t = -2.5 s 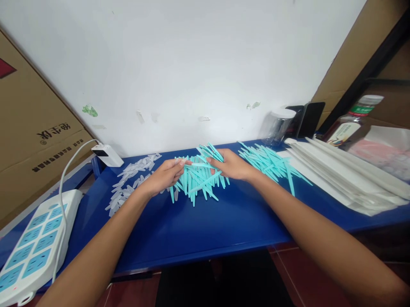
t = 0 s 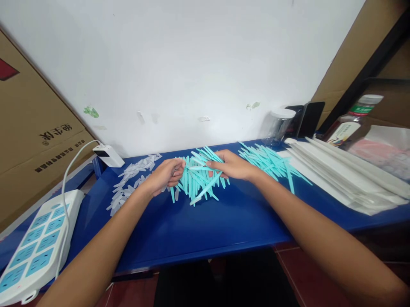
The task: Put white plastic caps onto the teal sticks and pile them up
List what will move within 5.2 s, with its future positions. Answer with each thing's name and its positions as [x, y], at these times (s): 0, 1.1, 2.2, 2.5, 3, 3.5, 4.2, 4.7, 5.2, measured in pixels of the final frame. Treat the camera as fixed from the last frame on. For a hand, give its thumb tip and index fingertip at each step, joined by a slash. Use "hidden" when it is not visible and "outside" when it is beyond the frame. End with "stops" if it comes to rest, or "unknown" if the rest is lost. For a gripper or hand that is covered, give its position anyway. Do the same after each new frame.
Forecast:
bunch of teal sticks: [207, 159] [204, 166] [204, 167] [205, 166] [206, 168] [205, 167] [205, 170] [206, 176] [206, 172]
left hand: [185, 161]/[183, 169] [187, 159]/[183, 161] [188, 160]/[187, 159] [188, 162]/[187, 160] [191, 165]/[189, 163] [187, 162]/[185, 160] [190, 166]/[188, 163] [195, 175]/[191, 173] [184, 167]/[177, 174]
right hand: [205, 165]/[210, 172] [204, 170]/[208, 173] [204, 172]/[207, 174] [205, 171]/[207, 174] [205, 177]/[209, 176] [206, 176]/[209, 175] [205, 178]/[209, 177] [204, 186]/[207, 183] unknown

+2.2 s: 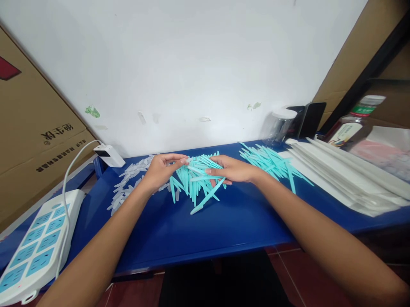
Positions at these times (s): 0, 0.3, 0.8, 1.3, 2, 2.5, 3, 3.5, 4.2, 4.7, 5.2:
bunch of teal sticks: [205, 167] [206, 166] [206, 168] [206, 167] [206, 170] [207, 176] [206, 172] [206, 168] [206, 170] stops
left hand: [188, 160]/[188, 159] [189, 162]/[188, 160] [192, 165]/[190, 163] [188, 162]/[186, 160] [191, 166]/[189, 163] [195, 175]/[192, 173] [185, 167]/[177, 174] [183, 198]/[172, 198] [188, 169]/[188, 170] [191, 168]/[191, 166] [195, 171]/[188, 167]
right hand: [205, 172]/[208, 174] [205, 171]/[208, 174] [206, 177]/[210, 176] [206, 176]/[210, 175] [205, 178]/[209, 177] [205, 186]/[208, 183] unknown

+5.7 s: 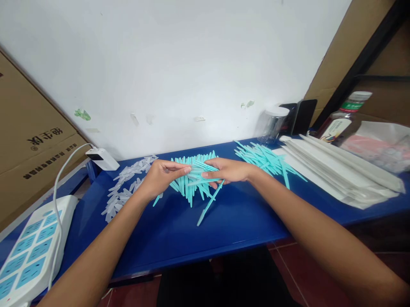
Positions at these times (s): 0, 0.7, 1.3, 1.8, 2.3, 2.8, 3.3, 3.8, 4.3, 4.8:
bunch of teal sticks: [202, 171] [202, 166] [205, 159] [204, 160] [204, 162] [204, 162] [203, 165] [200, 171] [200, 173] [201, 175]
left hand: [192, 171]/[191, 168] [173, 155]/[172, 164] [162, 189]/[153, 190] [163, 183]/[156, 186] [159, 190]/[152, 185] [165, 186]/[158, 185] [170, 165]/[166, 167] [184, 163]/[181, 163] [184, 165]/[184, 164] [189, 170]/[189, 167]
right hand: [202, 179]/[207, 177] [201, 175]/[199, 165] [203, 169]/[209, 168] [203, 169]/[210, 169] [203, 172]/[210, 171] [203, 173]/[210, 171] [202, 174]/[210, 174] [200, 181]/[206, 181] [201, 183]/[207, 184] [201, 185]/[208, 186]

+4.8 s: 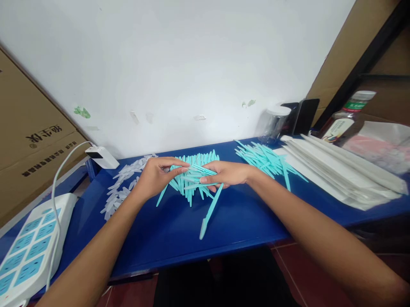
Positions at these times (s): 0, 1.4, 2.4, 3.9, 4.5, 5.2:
left hand: [188, 169]/[189, 167] [171, 152]/[171, 161] [172, 156]/[169, 167] [188, 172]/[188, 169] [187, 172]/[187, 169] [190, 175]/[195, 171]
right hand: [201, 185]/[208, 186] [200, 180]/[208, 180] [202, 181]/[210, 179] [204, 191]/[215, 192] stops

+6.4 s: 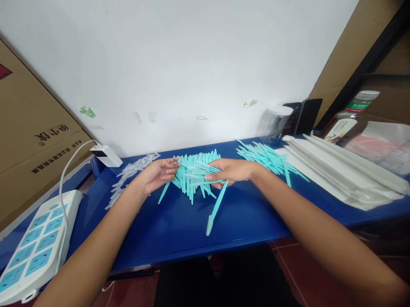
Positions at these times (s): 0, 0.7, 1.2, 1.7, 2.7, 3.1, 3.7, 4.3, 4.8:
bunch of teal sticks: [203, 172] [203, 171] [204, 171] [203, 171] [204, 173] [204, 176] [203, 184] [203, 192] [204, 192]
translucent white cap: hidden hidden [179, 160] [184, 159] [192, 162] [194, 168] [197, 175] [197, 185] [200, 184]
left hand: [176, 168]/[177, 160] [179, 159]/[178, 162] [182, 157]/[181, 162] [186, 162]/[187, 161] [190, 164]/[190, 164] [191, 167]/[192, 171] [195, 177]/[188, 179] [191, 186]/[186, 188] [196, 183]/[187, 188]
right hand: [207, 184]/[215, 183] [208, 183]/[215, 183] [208, 183]/[214, 183] [207, 184]/[214, 183] [206, 183]/[214, 185] [207, 186]/[215, 190] [207, 196]/[217, 195] [209, 206]/[219, 204] [213, 206]/[221, 202]

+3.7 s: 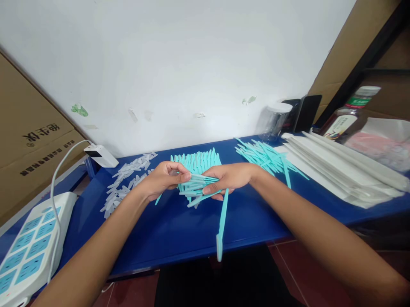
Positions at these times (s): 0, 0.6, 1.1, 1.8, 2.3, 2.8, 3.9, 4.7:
bunch of teal sticks: [201, 185] [200, 193] [202, 193] [201, 173] [212, 141] [198, 152] [198, 157] [193, 188]
translucent white cap: [194, 176] [194, 186] [197, 185] hidden hidden hidden hidden hidden
left hand: [192, 178]/[184, 179] [188, 187]/[182, 188] [193, 183]/[184, 188] [183, 158]/[184, 179] [196, 170]/[192, 174] [184, 157]/[186, 168] [169, 154]/[181, 160] [188, 170]/[202, 171]
right hand: [205, 197]/[215, 196] [206, 208]/[217, 205] [210, 208]/[219, 203] [205, 183]/[212, 186] [206, 140]/[211, 150] [192, 155]/[195, 160] [190, 167]/[192, 168] [198, 194]/[195, 191]

